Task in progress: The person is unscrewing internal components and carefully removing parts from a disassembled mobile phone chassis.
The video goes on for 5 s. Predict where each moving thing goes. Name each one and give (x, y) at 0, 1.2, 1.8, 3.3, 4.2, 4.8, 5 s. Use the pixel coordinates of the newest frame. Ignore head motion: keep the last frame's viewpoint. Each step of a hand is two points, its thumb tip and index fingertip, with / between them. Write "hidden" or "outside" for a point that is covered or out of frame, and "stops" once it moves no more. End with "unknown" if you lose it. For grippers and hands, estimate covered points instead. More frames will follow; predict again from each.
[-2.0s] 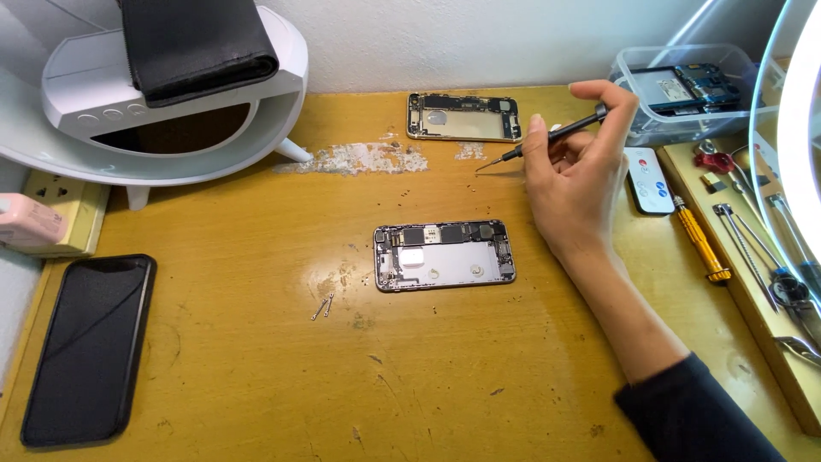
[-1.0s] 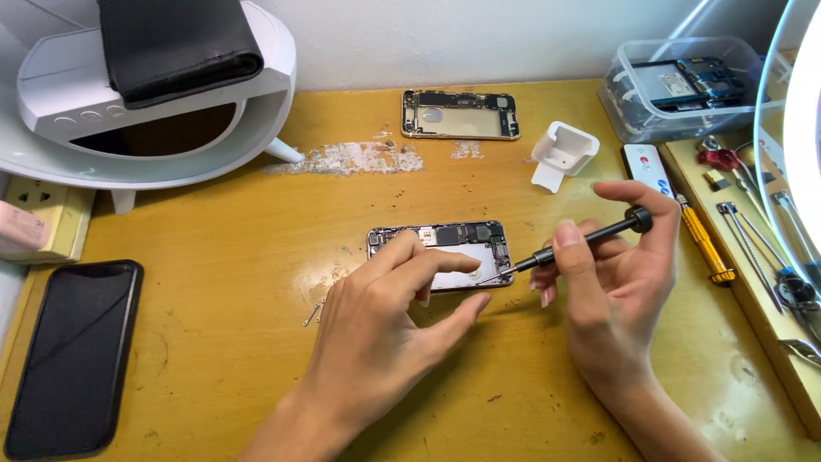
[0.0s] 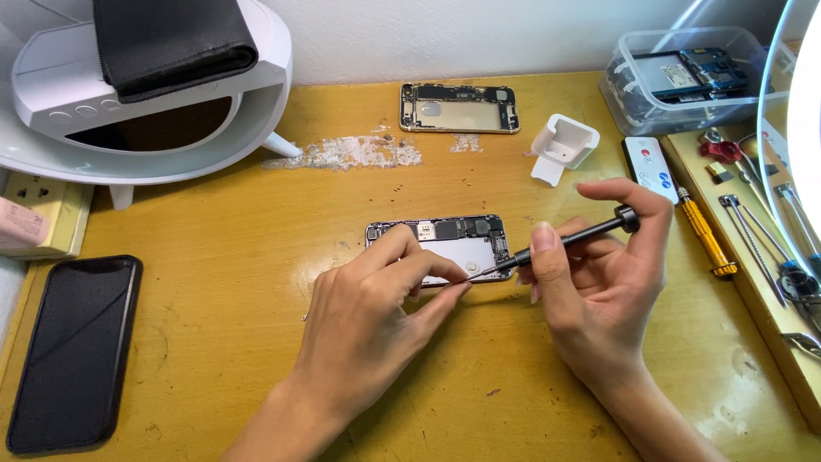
black precision screwdriver: (557, 246) (557, 245) (587, 231) (564, 224) (554, 219) (550, 221) (555, 216)
left hand: (461, 285)/(456, 281) (460, 285)/(451, 282) (452, 285)/(441, 279) (443, 274)/(435, 276) stops
right hand: (536, 230)/(585, 195) (537, 228)/(589, 196) (565, 211)/(623, 187) (542, 212)/(570, 178) (528, 224)/(536, 167) (507, 228)/(532, 174) (529, 226)/(540, 157)

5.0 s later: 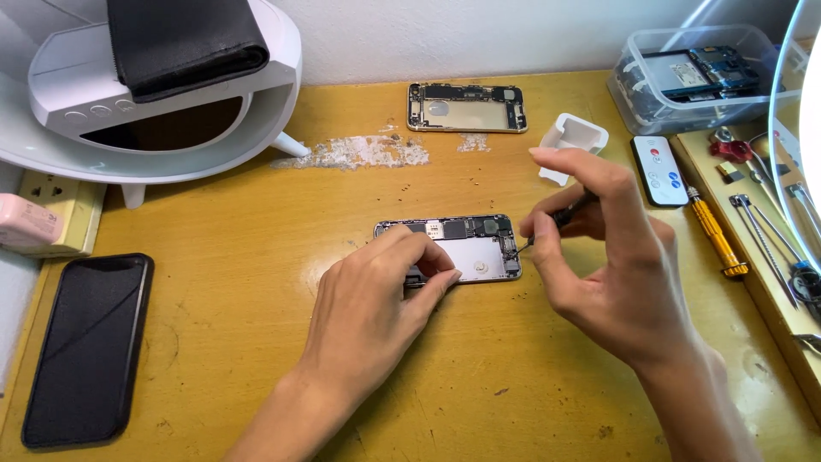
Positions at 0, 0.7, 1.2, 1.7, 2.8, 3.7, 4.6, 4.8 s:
black precision screwdriver: (563, 216) (542, 253) (541, 255) (542, 256) (584, 227) (562, 223) (591, 193) (548, 150)
right hand: (537, 225)/(549, 156) (490, 255)/(567, 210) (489, 257)/(565, 213) (491, 257)/(568, 216) (540, 218)/(601, 177) (536, 227)/(556, 176) (548, 186)/(613, 135) (515, 143)/(572, 104)

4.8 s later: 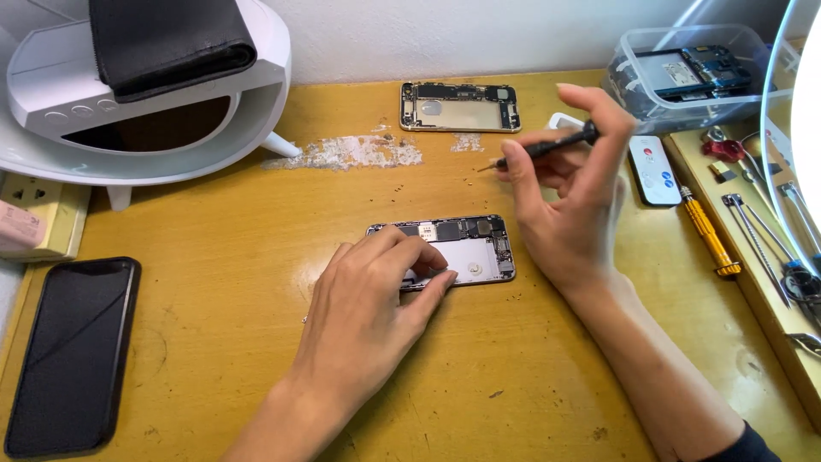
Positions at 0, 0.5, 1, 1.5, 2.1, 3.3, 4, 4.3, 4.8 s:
black precision screwdriver: (541, 149) (526, 145) (532, 209) (523, 215) (522, 216) (567, 206) (568, 206) (575, 205) (545, 239)
left hand: (449, 278)/(434, 276) (448, 279)/(434, 276) (449, 270)/(436, 255) (441, 267)/(434, 263) (440, 268)/(434, 263) (442, 273)/(429, 261) (442, 275)/(429, 263) (448, 275)/(431, 263) (460, 285)/(448, 279)
right hand: (509, 142)/(566, 103) (492, 139)/(538, 104) (504, 194)/(562, 153) (489, 205)/(542, 162) (488, 205)/(542, 164) (530, 199)/(575, 161) (534, 197)/(577, 161) (535, 196)/(587, 161) (501, 229)/(566, 190)

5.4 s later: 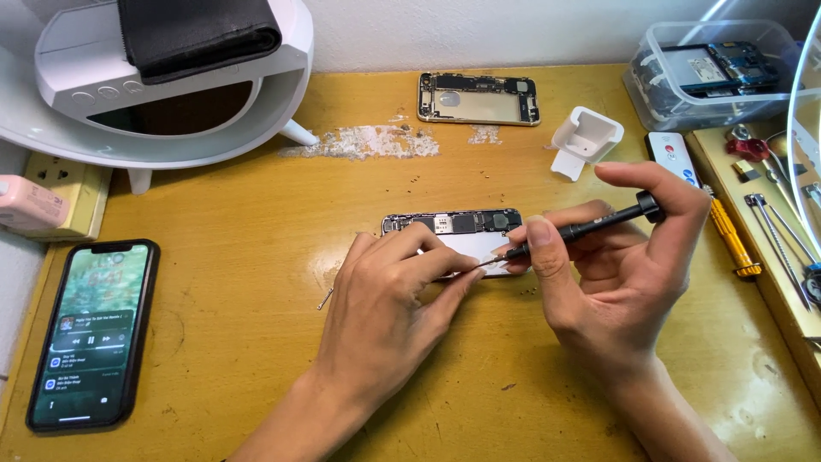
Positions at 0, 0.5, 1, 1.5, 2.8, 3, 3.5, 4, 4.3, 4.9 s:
black precision screwdriver: (575, 232) (573, 232) (567, 234) (600, 207) (576, 198) (581, 193) (578, 195) (543, 143) (535, 148) (594, 186)
left hand: (475, 277)/(472, 273) (474, 275)/(470, 270) (473, 274)/(469, 274) (470, 269)/(457, 263) (467, 268)/(467, 243) stops
right hand: (532, 219)/(603, 180) (527, 220)/(598, 182) (525, 224)/(594, 183) (555, 197)/(624, 157) (540, 200)/(575, 147) (542, 192)/(573, 146) (526, 202)/(574, 140) (511, 141)/(561, 99) (506, 143)/(549, 108) (564, 173)/(625, 139)

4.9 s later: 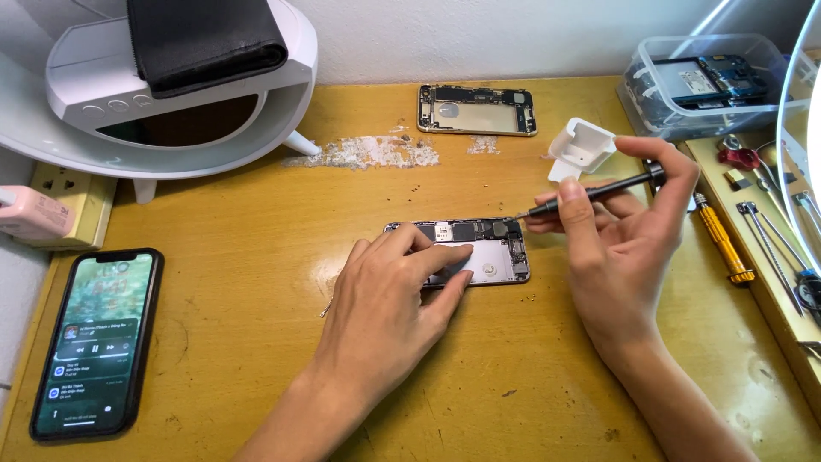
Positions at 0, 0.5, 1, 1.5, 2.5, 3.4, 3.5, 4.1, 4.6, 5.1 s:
black precision screwdriver: (590, 195) (606, 223) (605, 223) (604, 225) (569, 220) (575, 215) (572, 218) (562, 153) (554, 160) (605, 204)
right hand: (561, 183)/(619, 150) (584, 206)/(633, 178) (580, 207)/(631, 178) (576, 213)/(629, 180) (526, 215)/(563, 175) (541, 220)/(564, 177) (530, 222)/(563, 182) (531, 149)/(579, 121) (523, 158)/(571, 126) (573, 188)/(630, 159)

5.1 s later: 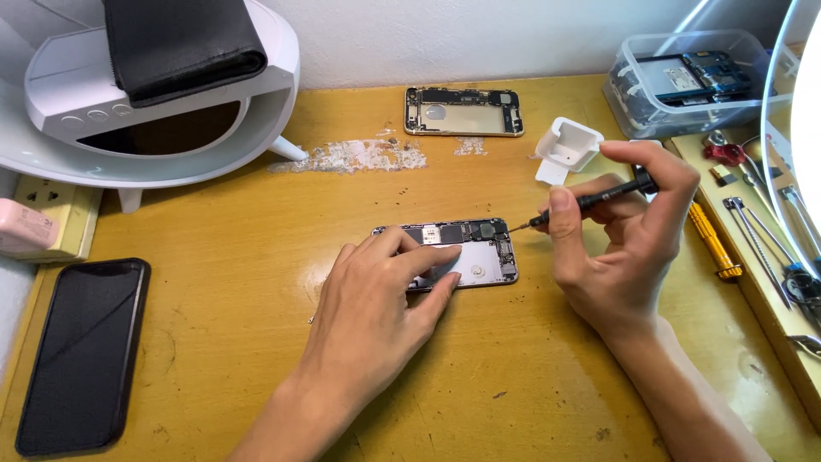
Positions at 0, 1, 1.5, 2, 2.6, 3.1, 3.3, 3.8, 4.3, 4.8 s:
black precision screwdriver: (586, 203) (549, 201) (570, 195) (565, 200) (540, 207) (560, 173) (536, 176) (554, 177) (553, 203) (544, 208)
left hand: (453, 279)/(455, 251) (454, 277)/(457, 255) (453, 278)/(457, 253) (453, 278)/(457, 253) (453, 277)/(457, 255) (451, 278)/(457, 253) (453, 280)/(457, 253) (451, 275)/(454, 255) (477, 276)/(470, 254) (471, 270)/(468, 261)
right hand: (555, 188)/(609, 157) (521, 203)/(535, 159) (526, 201)/(577, 140) (522, 205)/(568, 146) (503, 211)/(529, 159) (511, 174)/(591, 106) (495, 176)/(558, 121) (509, 171)/(583, 126) (535, 192)/(573, 140) (519, 200)/(559, 144)

